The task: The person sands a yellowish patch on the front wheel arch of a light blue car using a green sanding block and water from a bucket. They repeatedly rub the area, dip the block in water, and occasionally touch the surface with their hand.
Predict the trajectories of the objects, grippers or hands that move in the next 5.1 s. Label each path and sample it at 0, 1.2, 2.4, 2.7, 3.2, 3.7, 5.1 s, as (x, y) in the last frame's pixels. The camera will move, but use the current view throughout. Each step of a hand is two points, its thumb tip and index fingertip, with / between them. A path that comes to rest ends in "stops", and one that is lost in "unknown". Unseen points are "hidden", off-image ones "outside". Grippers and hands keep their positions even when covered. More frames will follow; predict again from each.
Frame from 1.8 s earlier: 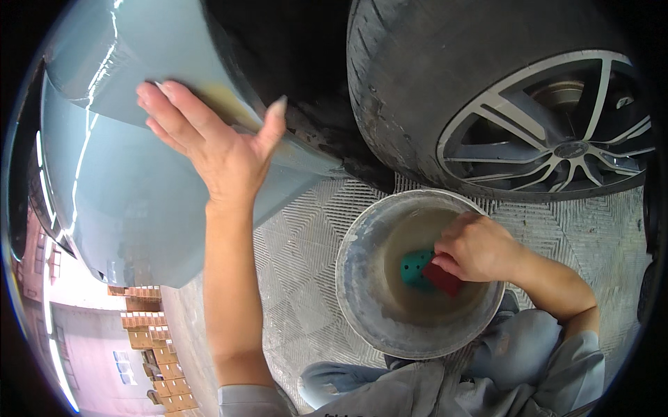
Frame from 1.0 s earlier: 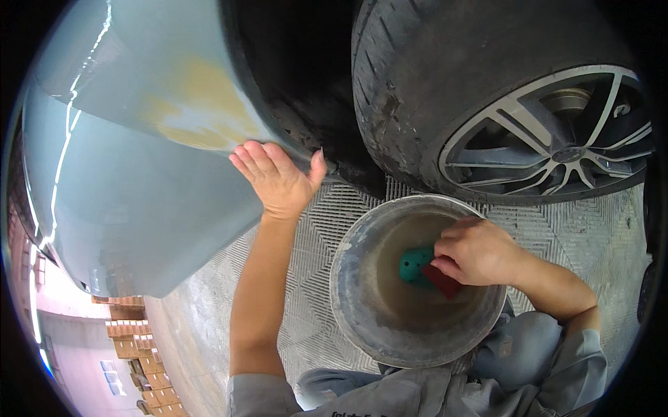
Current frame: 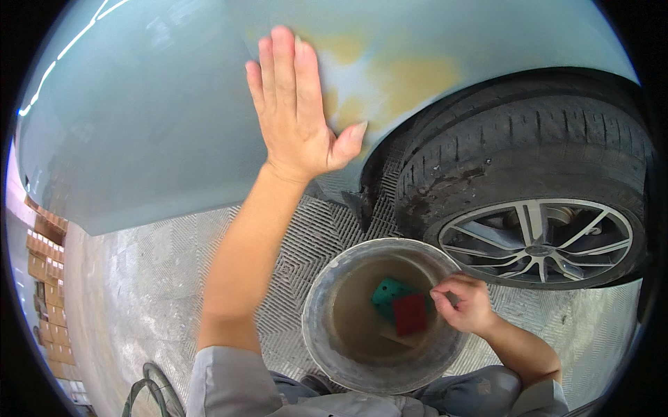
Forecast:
left hand: (370, 130)/(300, 40) (370, 76)/outside (360, 122)/(282, 34) (360, 147)/(292, 71) (354, 169)/(300, 112) (368, 149)/(307, 81) (443, 33)/outside
right hand: (433, 295)/(436, 295) (428, 296)/(434, 294) (427, 295)/(432, 295) (427, 296)/(433, 295) (426, 294)/(432, 294) (427, 295)/(434, 295) (447, 293)/(451, 293)

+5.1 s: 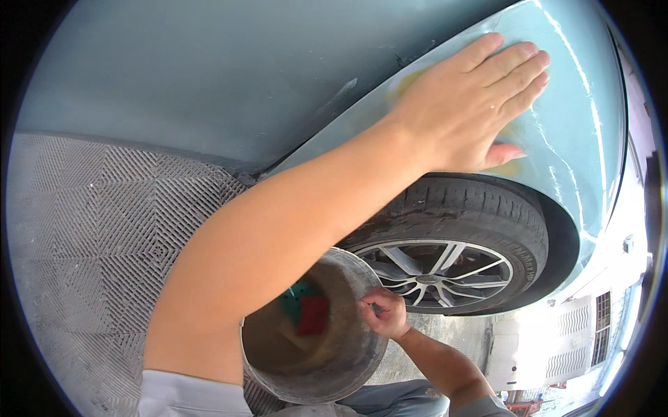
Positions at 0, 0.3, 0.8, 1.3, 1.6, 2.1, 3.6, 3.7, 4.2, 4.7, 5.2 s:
left hand: (514, 149)/(537, 78) (461, 163)/(498, 87) (389, 170)/(421, 104) (374, 176)/(391, 115) (358, 180)/(386, 120) (465, 139)/(462, 47) (443, 155)/(467, 80) (416, 165)/(448, 93) (376, 180)/(396, 119) (356, 179)/(377, 126) (307, 200)/(322, 160)

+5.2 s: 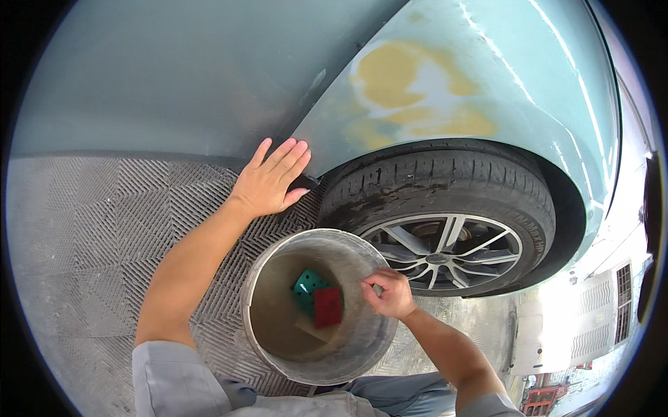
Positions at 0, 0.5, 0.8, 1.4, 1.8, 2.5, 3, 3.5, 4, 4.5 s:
left hand: (307, 189)/(315, 149) (511, 75)/(547, 18) (482, 97)/(506, 27) (397, 132)/(406, 59) (382, 142)/(390, 70) (328, 161)/(337, 112) (476, 99)/(489, 23) (419, 123)/(434, 54) (358, 150)/(371, 91) (349, 163)/(363, 106)

